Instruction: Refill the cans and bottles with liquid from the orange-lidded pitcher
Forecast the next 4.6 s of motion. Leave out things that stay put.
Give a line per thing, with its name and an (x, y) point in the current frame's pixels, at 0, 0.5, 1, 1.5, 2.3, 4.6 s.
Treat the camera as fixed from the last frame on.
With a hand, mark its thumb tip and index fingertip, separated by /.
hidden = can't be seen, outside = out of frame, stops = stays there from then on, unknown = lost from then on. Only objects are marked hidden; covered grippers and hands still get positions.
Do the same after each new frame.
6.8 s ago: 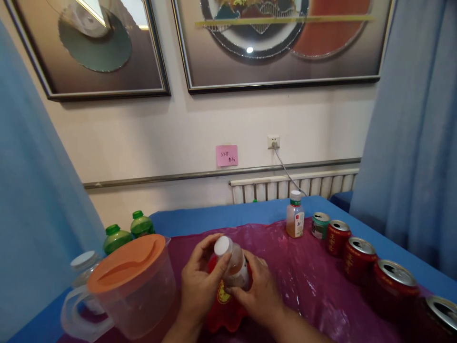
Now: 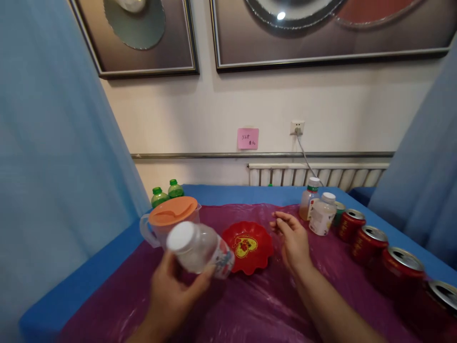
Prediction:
small bottle with red fruit label: hidden (239, 223) (243, 231) (243, 234) (239, 226) (249, 230)
white bottle cap: hidden (248, 209) (257, 224) (261, 232) (285, 253) (294, 263)
right hand: (277, 218)/(277, 216) (274, 211)/(274, 206) (257, 230)/(255, 223) (259, 236)/(257, 228) (284, 254)/(284, 250) (248, 249)/(252, 226)

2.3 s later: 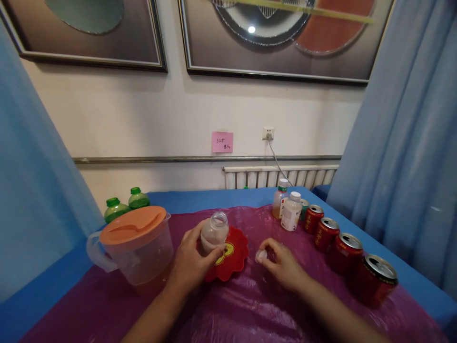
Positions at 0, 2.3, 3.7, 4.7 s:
clear pitcher with orange lid: (141, 251) hidden (170, 209) (174, 209)
small bottle with red fruit label: (214, 235) (225, 238) stops
white bottle cap: (261, 256) (269, 265) stops
right hand: (260, 257)/(260, 253) (224, 259)/(228, 234) stops

